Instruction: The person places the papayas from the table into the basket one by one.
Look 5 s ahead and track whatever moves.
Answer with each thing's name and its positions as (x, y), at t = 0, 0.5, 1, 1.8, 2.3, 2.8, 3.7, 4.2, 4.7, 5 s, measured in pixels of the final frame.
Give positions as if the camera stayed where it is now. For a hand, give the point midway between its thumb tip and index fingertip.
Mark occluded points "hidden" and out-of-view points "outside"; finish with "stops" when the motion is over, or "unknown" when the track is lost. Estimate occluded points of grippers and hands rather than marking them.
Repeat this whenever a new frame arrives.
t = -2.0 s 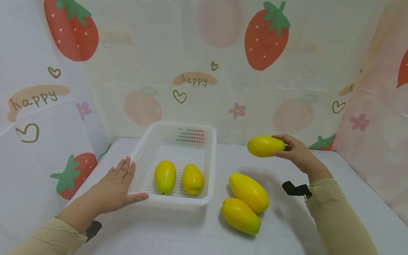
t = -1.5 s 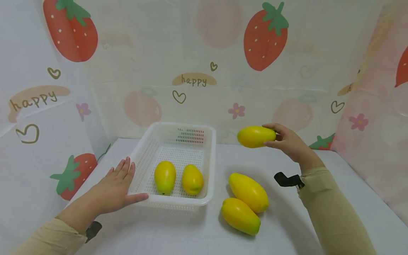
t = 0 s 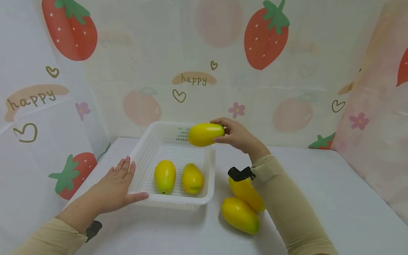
yellow papaya with green tip: (206, 135) (185, 140) (172, 143) (172, 144) (174, 151) (169, 157) (167, 165) (165, 165) (168, 168) (168, 168)
right hand: (208, 131) (190, 136) (177, 138) (175, 141) (175, 146) (172, 153) (171, 159) (172, 157) (171, 154) (169, 151)

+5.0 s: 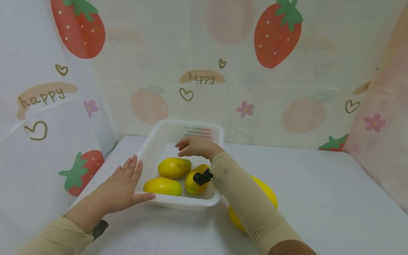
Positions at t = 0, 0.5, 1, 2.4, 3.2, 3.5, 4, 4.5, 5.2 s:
right hand: (176, 150) (180, 146) (184, 143) (213, 132) (245, 140) (254, 145) (259, 161) (257, 176) (254, 183)

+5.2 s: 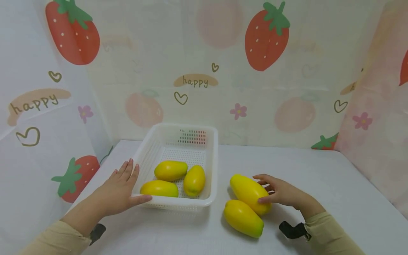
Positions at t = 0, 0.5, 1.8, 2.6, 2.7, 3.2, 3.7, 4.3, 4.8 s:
large yellow papaya: (251, 194) (251, 193) (251, 192) (250, 192) (250, 192) (248, 192) (247, 192) (247, 190) (255, 182)
right hand: (249, 183) (251, 183) (251, 184) (252, 184) (252, 184) (251, 183) (250, 184) (250, 182) (258, 175)

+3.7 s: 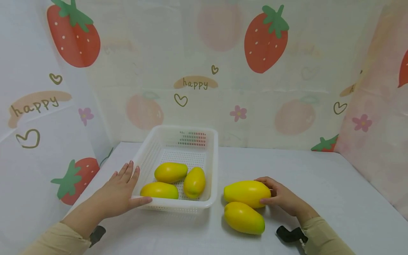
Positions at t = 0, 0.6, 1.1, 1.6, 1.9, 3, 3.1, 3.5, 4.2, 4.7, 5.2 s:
large yellow papaya: (247, 194) (248, 192) (255, 183) (256, 168) (254, 163) (219, 139) (216, 138) (205, 134) (189, 134) (184, 136) (180, 142)
right hand: (250, 186) (251, 184) (258, 177) (259, 165) (258, 160) (224, 137) (221, 136) (211, 133) (195, 132) (190, 134) (186, 139)

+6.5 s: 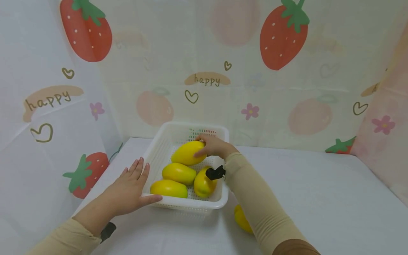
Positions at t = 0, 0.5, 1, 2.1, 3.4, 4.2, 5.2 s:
right hand: (192, 148) (193, 149) (193, 149) (206, 137) (251, 149) (263, 177) (254, 204)

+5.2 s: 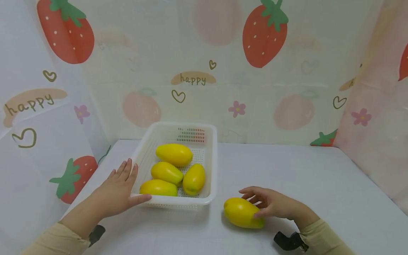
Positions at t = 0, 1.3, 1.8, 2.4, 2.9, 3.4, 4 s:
yellow papaya with green tip: (244, 213) (243, 213) (243, 210) (244, 207) (245, 202) (251, 191) (248, 170)
right hand: (241, 198) (238, 203) (241, 201) (242, 195) (245, 191) (252, 182) (249, 163)

